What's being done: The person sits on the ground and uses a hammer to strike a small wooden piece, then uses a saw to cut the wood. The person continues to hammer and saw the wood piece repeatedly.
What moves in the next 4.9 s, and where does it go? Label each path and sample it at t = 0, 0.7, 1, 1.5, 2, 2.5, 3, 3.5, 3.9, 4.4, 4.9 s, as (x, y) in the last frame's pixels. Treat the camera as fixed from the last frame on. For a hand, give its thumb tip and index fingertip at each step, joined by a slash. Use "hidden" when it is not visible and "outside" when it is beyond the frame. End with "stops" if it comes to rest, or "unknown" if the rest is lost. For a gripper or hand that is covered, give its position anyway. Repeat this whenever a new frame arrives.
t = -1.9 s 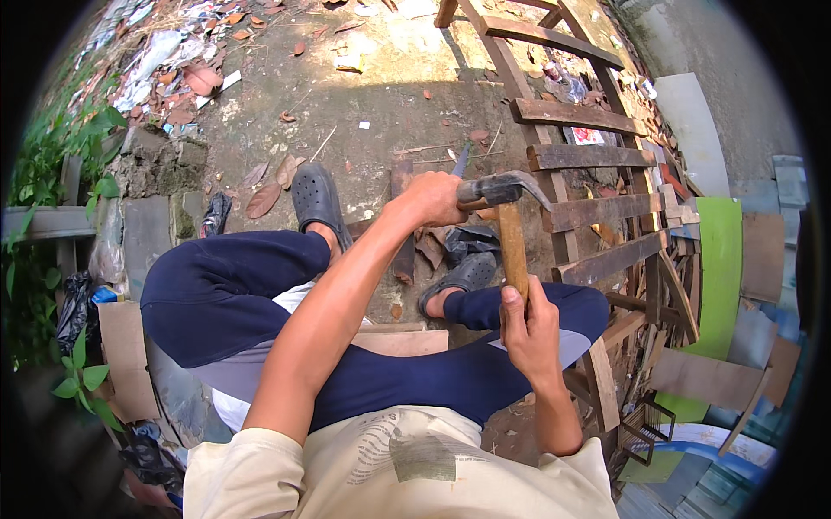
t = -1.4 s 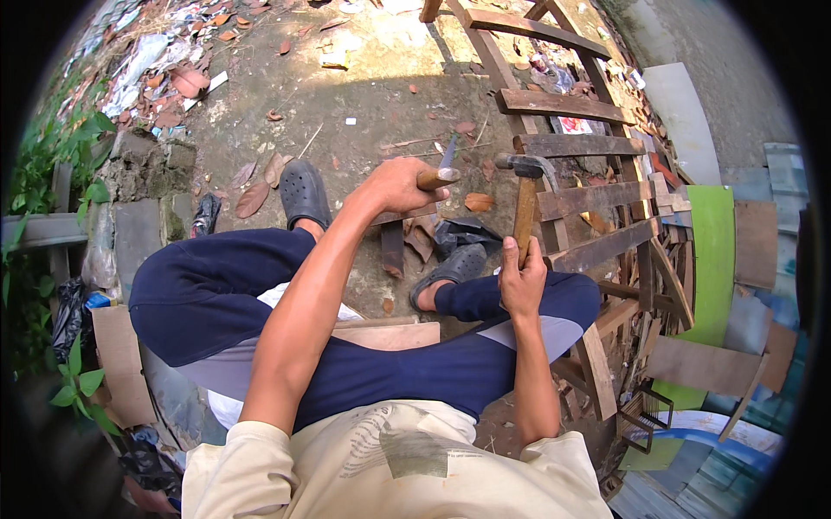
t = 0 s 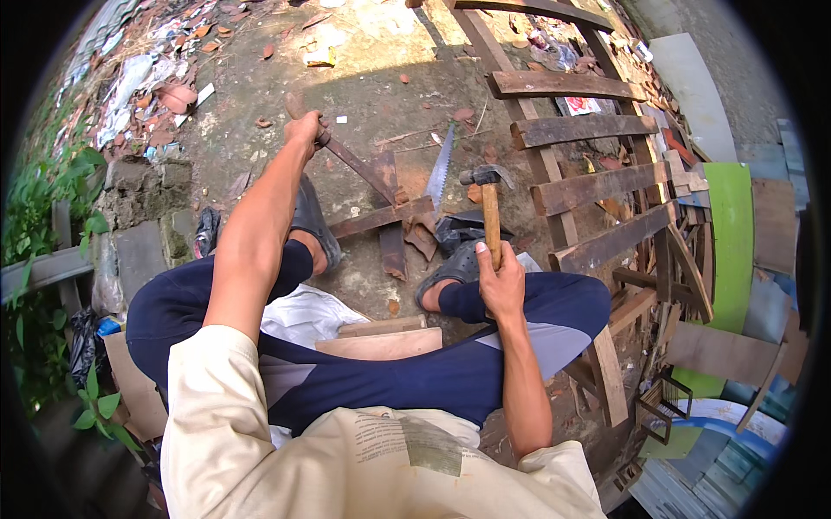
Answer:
machete with wooden handle: (343, 153) (371, 128) (374, 150) (372, 151) (400, 149) (393, 143) (398, 177) (394, 173) (389, 176) (398, 170) (398, 173)
left hand: (319, 111)/(318, 119) (378, 82)/(369, 105) (394, 119)/(376, 131) (388, 118)/(371, 131) (396, 106)/(392, 124) (415, 105)/(398, 124) (432, 174)/(414, 165) (404, 155)/(408, 152) (426, 157)/(413, 159) (440, 150)/(430, 165) (443, 153)/(430, 167)

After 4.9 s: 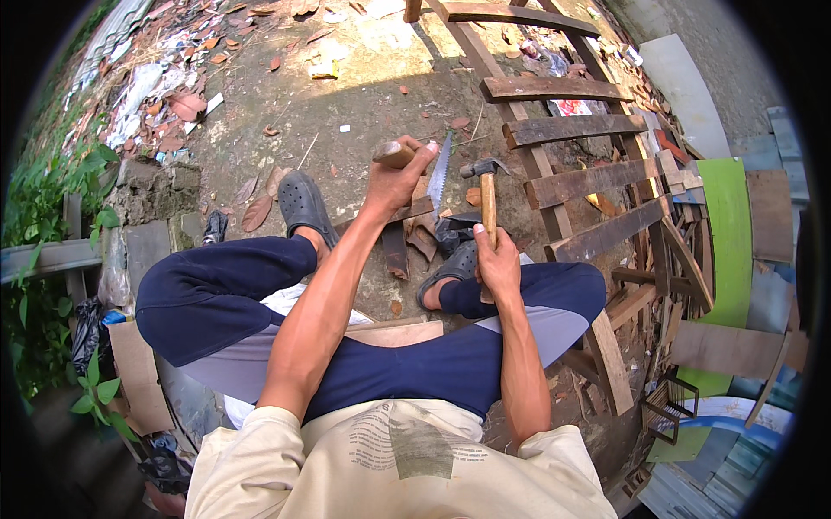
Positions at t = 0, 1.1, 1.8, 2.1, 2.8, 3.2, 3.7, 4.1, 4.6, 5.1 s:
claw hammer with wooden handle: (488, 208) (486, 207) (485, 207) (485, 207) (485, 207) (484, 207) (484, 207) (497, 200) (471, 187) (503, 183)
machete with wooden handle: (396, 167) (395, 169) (393, 169) (393, 169) (391, 169) (390, 168) (391, 168) (404, 164) (415, 171) (414, 171)
left hand: (437, 148)/(425, 162) (434, 149)/(424, 163) (432, 148)/(423, 164) (432, 147)/(422, 163) (431, 148)/(421, 162) (430, 147)/(420, 163) (430, 147)/(420, 162) (447, 152)/(434, 165) (457, 174)/(439, 179) (454, 172)/(437, 179)
right hand: (479, 227)/(482, 246) (476, 226)/(481, 246) (475, 226)/(481, 245) (475, 226)/(481, 245) (475, 225)/(481, 247) (475, 225)/(480, 246) (474, 227)/(481, 246) (490, 226)/(491, 240) (472, 232)/(485, 225) (487, 237)/(499, 221)

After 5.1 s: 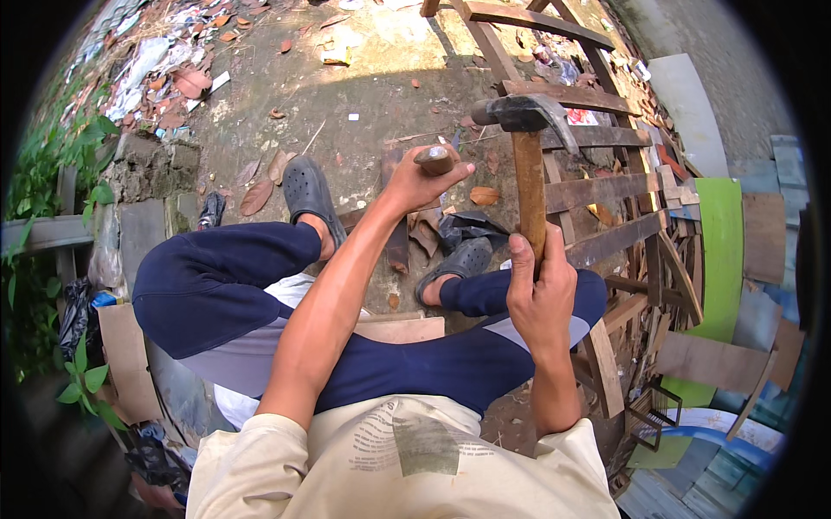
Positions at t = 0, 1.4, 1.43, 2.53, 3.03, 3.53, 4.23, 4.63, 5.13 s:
claw hammer with wooden handle: (530, 188) (479, 216) (480, 215) (515, 199) (474, 206) (486, 203) (470, 183) (501, 203) (475, 191)
machete with wooden handle: (432, 166) (428, 184) (427, 184) (428, 178) (423, 177) (423, 176) (425, 175) (383, 158) (398, 146)
left hand: (473, 172)/(454, 177) (461, 194)/(447, 192) (462, 195)/(449, 193) (464, 191)/(450, 188) (458, 187)/(443, 187) (456, 185)/(443, 184) (453, 185)/(446, 181) (390, 121)/(382, 137) (411, 106)/(409, 128)
right hand: (510, 240)/(522, 224) (479, 260)/(489, 251) (482, 258)/(492, 249) (496, 252)/(507, 240) (480, 244)/(490, 238) (473, 240)/(484, 237) (473, 221)/(481, 220) (492, 229)/(493, 234) (472, 217)/(475, 223)

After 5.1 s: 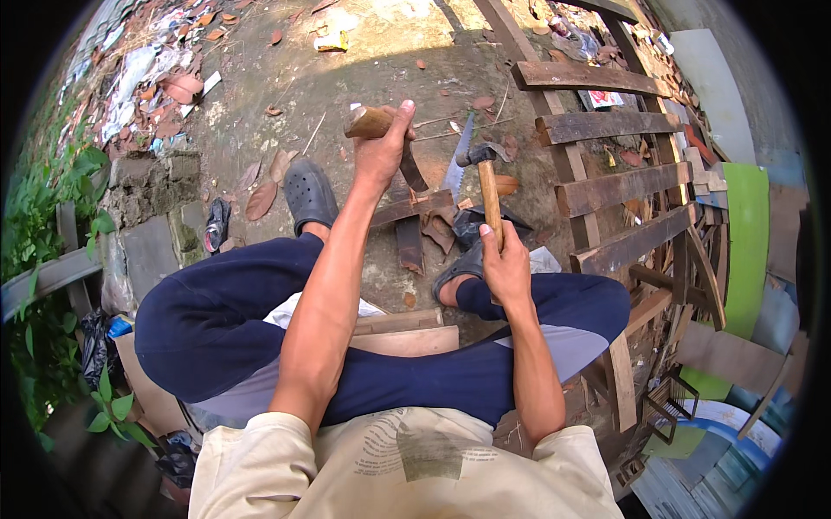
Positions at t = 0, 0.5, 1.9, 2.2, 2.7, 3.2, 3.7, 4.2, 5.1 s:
claw hammer with wooden handle: (490, 195) (480, 185) (470, 181) (492, 164) (447, 205) (463, 195) (463, 188) (472, 187) (464, 184)
machete with wooden handle: (399, 151) (394, 161) (390, 173) (389, 173) (401, 176) (395, 175) (388, 170) (428, 156) (408, 154)
left hand: (409, 103)/(409, 127) (411, 122)/(409, 144) (415, 135)/(412, 157) (415, 139)/(413, 160) (437, 151)/(428, 171) (414, 147)/(409, 164) (404, 143)/(401, 159) (462, 145)/(452, 158) (448, 142)/(432, 156)
right hand: (486, 225)/(490, 229) (478, 209)/(483, 222) (462, 206)/(471, 212) (474, 190)/(475, 202) (456, 206)/(456, 221) (456, 214)/(457, 227) (454, 214)/(455, 220) (465, 204)/(464, 215) (456, 204)/(456, 216)

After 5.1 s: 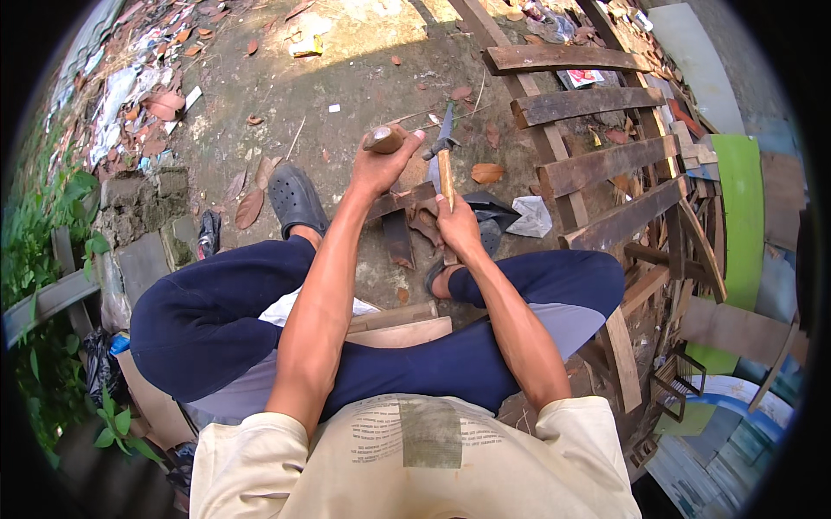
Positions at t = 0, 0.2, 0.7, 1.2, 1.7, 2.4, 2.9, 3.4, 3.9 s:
claw hammer with wooden handle: (445, 175) (443, 176) (448, 187) (453, 186) (443, 191) (423, 205) (442, 181) (439, 181) (456, 154)
machete with wooden handle: (384, 151) (378, 143) (383, 144) (396, 153) (379, 152) (350, 135) (373, 142) (379, 148) (384, 161)
left hand: (422, 135)/(409, 150) (411, 117)/(397, 130) (416, 109)/(395, 127) (440, 135)/(409, 132) (406, 119)/(395, 137) (361, 82)/(356, 105) (392, 97)/(387, 118) (404, 114)/(393, 128) (419, 151)/(403, 158)
right hand: (438, 196)/(440, 209) (438, 194)/(440, 208) (448, 210)/(455, 213) (451, 207)/(458, 214) (445, 210)/(454, 216) (432, 223)/(444, 224) (443, 206)/(454, 203) (440, 205)/(450, 203) (454, 187)/(462, 188)

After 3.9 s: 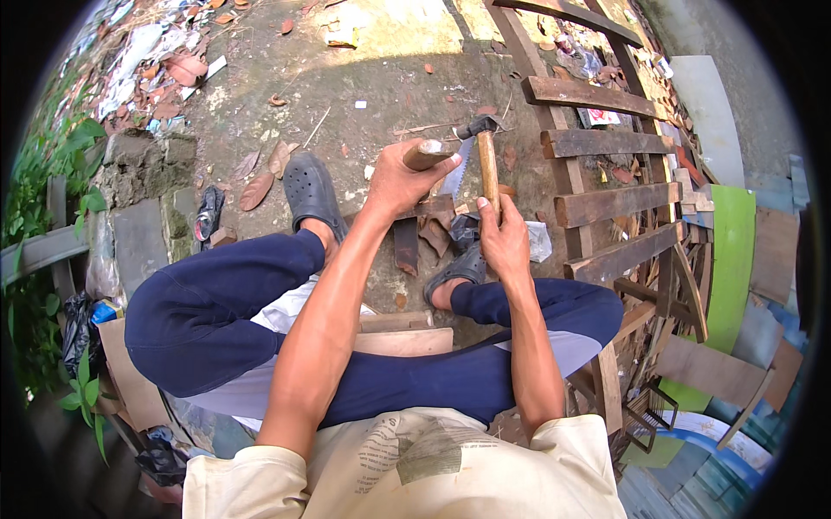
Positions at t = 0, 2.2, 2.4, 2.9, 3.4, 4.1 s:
claw hammer with wooden handle: (488, 171) (490, 228) (512, 219) (490, 216) (503, 229) (477, 237)
machete with wooden handle: (422, 166) (442, 191) (441, 186) (426, 184) (372, 167) (417, 151)
left hand: (460, 163)/(440, 166) (459, 203)/(449, 196) (458, 198)/(449, 191) (449, 196)/(443, 189) (366, 131)/(362, 140) (414, 118)/(414, 132)
right hand: (483, 203)/(487, 205) (494, 281)/(507, 267) (495, 277)/(509, 267) (488, 275)/(498, 264) (491, 266)/(495, 266) (473, 267)/(479, 266)

